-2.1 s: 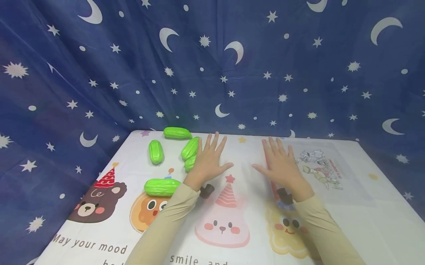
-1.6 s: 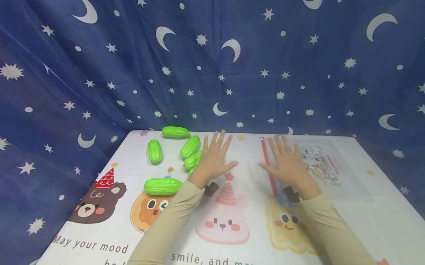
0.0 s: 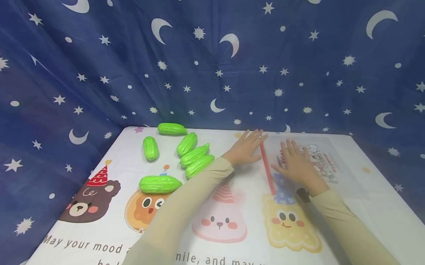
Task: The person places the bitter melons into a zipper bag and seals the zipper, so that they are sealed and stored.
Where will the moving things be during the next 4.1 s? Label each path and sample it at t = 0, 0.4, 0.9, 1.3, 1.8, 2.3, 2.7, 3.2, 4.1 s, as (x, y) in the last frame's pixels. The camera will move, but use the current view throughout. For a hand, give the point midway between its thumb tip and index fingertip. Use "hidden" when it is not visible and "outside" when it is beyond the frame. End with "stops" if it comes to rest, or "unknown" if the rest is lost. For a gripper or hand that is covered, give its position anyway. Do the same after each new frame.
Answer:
clear zipper bag with red zip: (315, 163) (315, 163) (315, 163) (315, 161) (314, 162) (309, 159) (302, 159) (294, 161) (288, 161)
left hand: (263, 145) (266, 148) (268, 150) (270, 155) (272, 157) (270, 154) (272, 155) (269, 157) (250, 160)
right hand: (277, 153) (278, 158) (275, 165) (272, 169) (272, 171) (272, 167) (276, 175) (270, 186) (271, 179)

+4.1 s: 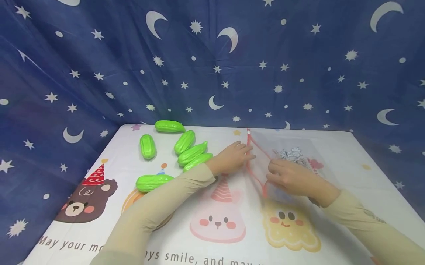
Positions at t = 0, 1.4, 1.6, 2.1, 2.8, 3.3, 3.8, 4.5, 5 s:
green bitter melon: (197, 162) (197, 162) (197, 162) (197, 162) (197, 162) (197, 162) (200, 165) (202, 166) (207, 168)
left hand: (249, 158) (250, 157) (253, 161) (243, 162) (221, 153) (203, 154) (194, 164) (195, 167) (199, 166)
right hand: (270, 179) (275, 183) (275, 182) (271, 179) (274, 177) (280, 173) stops

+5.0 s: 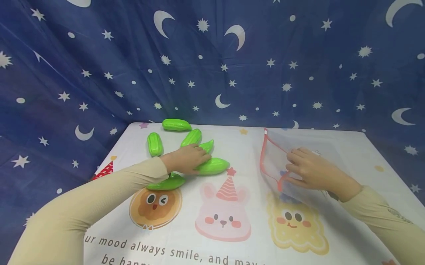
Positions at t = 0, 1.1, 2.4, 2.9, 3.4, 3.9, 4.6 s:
green bitter melon: (212, 166) (215, 167) (234, 154) (252, 156) (269, 163) (274, 164) (272, 165)
left hand: (205, 165) (205, 163) (224, 151) (241, 152) (259, 157) (265, 155) (236, 157)

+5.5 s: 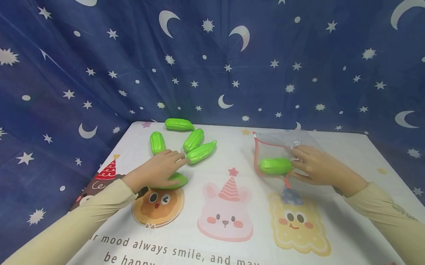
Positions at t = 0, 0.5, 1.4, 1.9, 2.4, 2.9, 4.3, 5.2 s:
green bitter melon: (276, 166) (276, 166) (276, 166) (276, 166) (276, 166) (276, 166) (276, 166) (285, 162)
green bitter melon: (173, 181) (174, 180) (175, 178) (176, 177) (188, 171) (212, 163) (244, 164) (269, 167)
left hand: (186, 170) (177, 179) (171, 177) (170, 173) (180, 167) (203, 160) (238, 162) (264, 165)

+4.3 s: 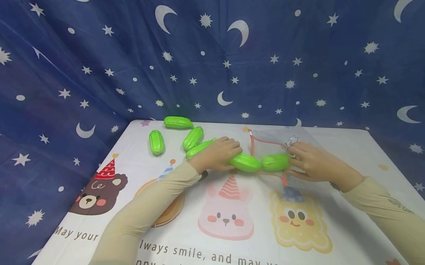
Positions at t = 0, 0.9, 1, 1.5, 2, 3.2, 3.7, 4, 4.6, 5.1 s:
green bitter melon: (276, 162) (286, 160) stops
green bitter melon: (244, 162) (269, 165) stops
left hand: (238, 160) (264, 162) (265, 162) (262, 160) (236, 155) (196, 152) stops

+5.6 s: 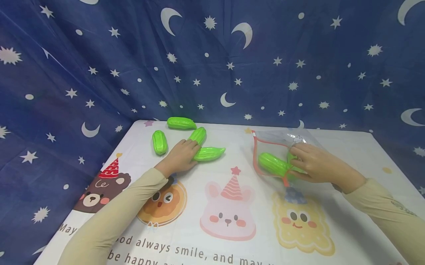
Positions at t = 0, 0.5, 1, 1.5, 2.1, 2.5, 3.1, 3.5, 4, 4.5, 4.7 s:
green bitter melon: (274, 164) (274, 164) (274, 164) (274, 164) (274, 164) (274, 164) (278, 162) (279, 160) (282, 159) stops
green bitter melon: (208, 154) (209, 155) (213, 156) (227, 159) (244, 160) (248, 162) (257, 162) (262, 163) (266, 164) (270, 163) (270, 161)
left hand: (198, 154) (198, 154) (202, 152) (216, 152) (233, 153) (239, 155) (245, 155) (251, 157) (256, 158) (259, 154) (258, 152)

